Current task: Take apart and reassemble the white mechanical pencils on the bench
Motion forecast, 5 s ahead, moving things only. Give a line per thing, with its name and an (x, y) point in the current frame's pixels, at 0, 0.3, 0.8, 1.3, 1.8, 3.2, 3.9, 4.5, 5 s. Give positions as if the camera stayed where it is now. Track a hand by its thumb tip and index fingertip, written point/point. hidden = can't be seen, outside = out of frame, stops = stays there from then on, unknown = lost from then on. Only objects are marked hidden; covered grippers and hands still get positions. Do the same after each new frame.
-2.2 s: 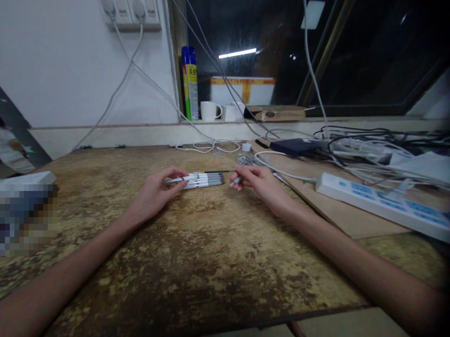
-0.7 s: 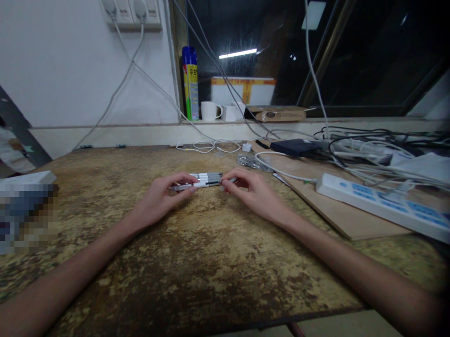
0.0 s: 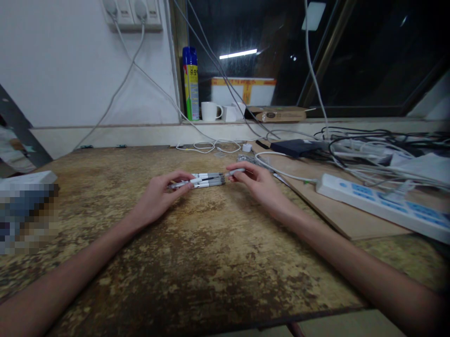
white mechanical pencil: (187, 183) (187, 183) (200, 185) (205, 189) (206, 190) (207, 191) (198, 183) (208, 176) (235, 172)
grey pencil grip section: (235, 172) (235, 172) (225, 181) hidden hidden hidden hidden hidden hidden
left hand: (195, 184)/(197, 182) (196, 184)/(197, 182) (199, 190)/(202, 186) (202, 194)/(205, 191) (202, 195)/(205, 191) (205, 195)/(208, 194) (200, 189)/(203, 183) (196, 176)/(201, 184) (189, 176)/(195, 183)
right hand: (233, 172)/(226, 169) (232, 173)/(226, 170) (221, 186)/(217, 181) (220, 184)/(216, 184) (219, 188)/(214, 185) (218, 184)/(212, 184) (215, 185)/(205, 185) (210, 149)/(205, 156) (251, 137)/(252, 152)

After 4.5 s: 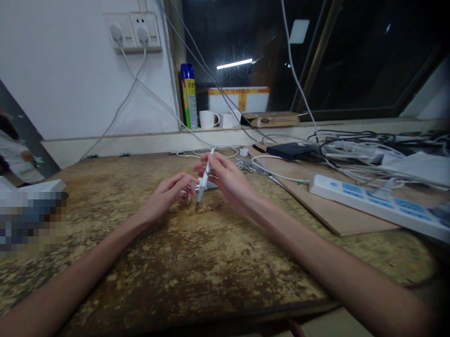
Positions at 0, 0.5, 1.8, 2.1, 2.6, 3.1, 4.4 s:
white mechanical pencil: (205, 179) (229, 174) (232, 169) (218, 165) (203, 189) (204, 212) (204, 215)
left hand: (193, 179)/(199, 187) (188, 179)/(194, 186) (190, 182)/(195, 190) (191, 182)/(196, 178) (189, 187)/(188, 188) (187, 221)/(195, 214) (204, 192)/(202, 190)
right hand: (206, 154)/(201, 161) (242, 142)/(243, 156) (242, 142)/(240, 151) (211, 164)/(212, 160) (212, 184)/(213, 192) (222, 215)/(220, 215) (220, 194)/(218, 197)

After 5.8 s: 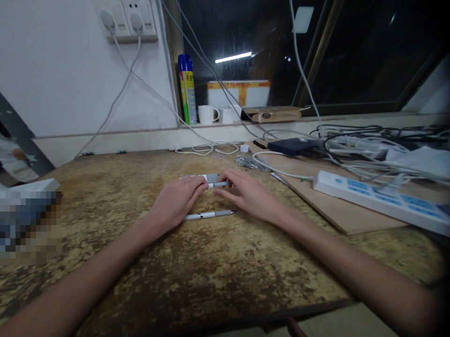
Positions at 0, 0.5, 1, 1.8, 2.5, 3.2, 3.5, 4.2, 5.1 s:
white mechanical pencil: (207, 185) (207, 188) (208, 189) (202, 189) (193, 181) (196, 183) (188, 180) (179, 180) (181, 181)
grey pencil grip section: hidden hidden hidden (228, 184) (239, 172) hidden hidden hidden hidden
left hand: (207, 188)/(207, 190) (208, 191)/(209, 192) (208, 191)/(207, 193) (204, 189)/(200, 201) (196, 181)/(204, 178) (201, 184)/(209, 181) (198, 180)/(204, 170) (187, 180)/(192, 174) (188, 181)/(194, 175)
right hand: (218, 190)/(219, 188) (217, 192)/(217, 192) (217, 191)/(217, 193) (220, 190)/(217, 186) (235, 170)/(232, 170) (226, 174)/(225, 184) (229, 171)/(227, 182) (233, 170)/(233, 171) (234, 164)/(230, 174)

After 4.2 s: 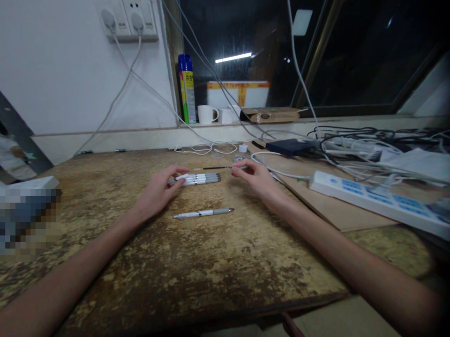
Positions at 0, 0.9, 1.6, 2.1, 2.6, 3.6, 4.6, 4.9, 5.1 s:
white mechanical pencil: (178, 179) (180, 179) (177, 178) (177, 177) (178, 175) (180, 177) (190, 183) (186, 181) (185, 180)
thin pencil refill: (213, 168) (211, 168) (213, 167) (211, 166) (210, 167) (212, 172) (212, 181) (210, 176) (210, 176)
left hand: (186, 178)/(190, 173) (187, 180)/(193, 173) (186, 179)/(190, 172) (185, 179)/(188, 173) (185, 176)/(189, 170) (189, 178)/(192, 174) (197, 187)/(200, 181) (195, 182)/(198, 177) (194, 182)/(196, 176)
right hand: (231, 169)/(232, 170) (233, 163)/(229, 173) (235, 162)/(231, 174) (233, 162)/(231, 175) (233, 163)/(230, 176) (233, 166)/(230, 176) (222, 176)/(220, 183) (230, 172)/(227, 168) (230, 172)/(226, 169)

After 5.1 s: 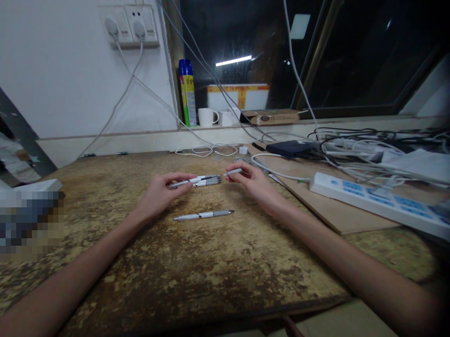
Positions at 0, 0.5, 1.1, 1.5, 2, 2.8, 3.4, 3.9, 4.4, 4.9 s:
white mechanical pencil: (186, 183) (187, 183) (189, 184) (200, 187) (204, 190) (204, 190) (205, 189) (206, 189) (204, 190) (206, 204)
grey pencil grip section: (234, 171) (232, 173) (228, 175) (223, 182) hidden hidden hidden hidden hidden hidden
left hand: (195, 184)/(197, 178) (196, 185)/(198, 179) (197, 186)/(200, 180) (202, 190)/(206, 185) (204, 194)/(209, 187) (203, 194)/(210, 186) (204, 192)/(210, 187) (206, 191)/(213, 189) (203, 191)/(202, 186) (213, 198)/(217, 195)
right hand: (230, 174)/(226, 171) (226, 176)/(224, 172) (222, 180)/(222, 175) (216, 188)/(216, 182) (216, 183)/(215, 186) (215, 186)/(213, 185) (215, 183)/(212, 187) (216, 184)/(213, 186) (213, 184)/(208, 186) (211, 177)/(204, 176)

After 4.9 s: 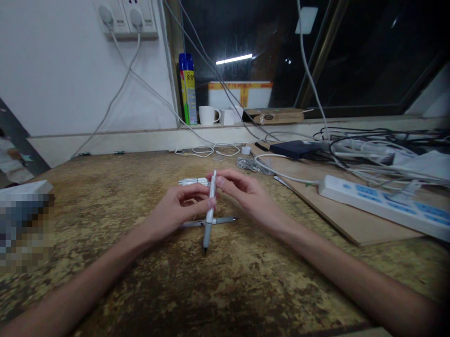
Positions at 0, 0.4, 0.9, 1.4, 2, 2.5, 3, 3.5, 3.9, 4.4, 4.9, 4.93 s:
white mechanical pencil: (210, 212) (246, 187) (253, 184) (255, 181) (255, 181) (254, 181) (254, 174) (210, 198) (205, 210) (205, 217) stops
left hand: (217, 205)/(221, 200) (196, 180)/(205, 181) (189, 177)/(196, 180) (184, 176)/(189, 178) (188, 180)/(193, 181) (189, 180)/(194, 182) (193, 181)/(199, 182) (207, 200)/(209, 198) (190, 215)/(194, 213) (191, 219)/(194, 219) (185, 197)/(190, 191) (185, 197)/(190, 191)
right hand: (216, 181)/(207, 180) (253, 155)/(253, 156) (264, 148)/(267, 155) (272, 143)/(270, 150) (271, 145)/(268, 150) (270, 144)/(269, 151) (246, 157)/(249, 149) (217, 196)/(216, 197) (225, 208)/(222, 209) (221, 216)/(218, 216) (222, 207)/(222, 210) (222, 206)/(222, 209)

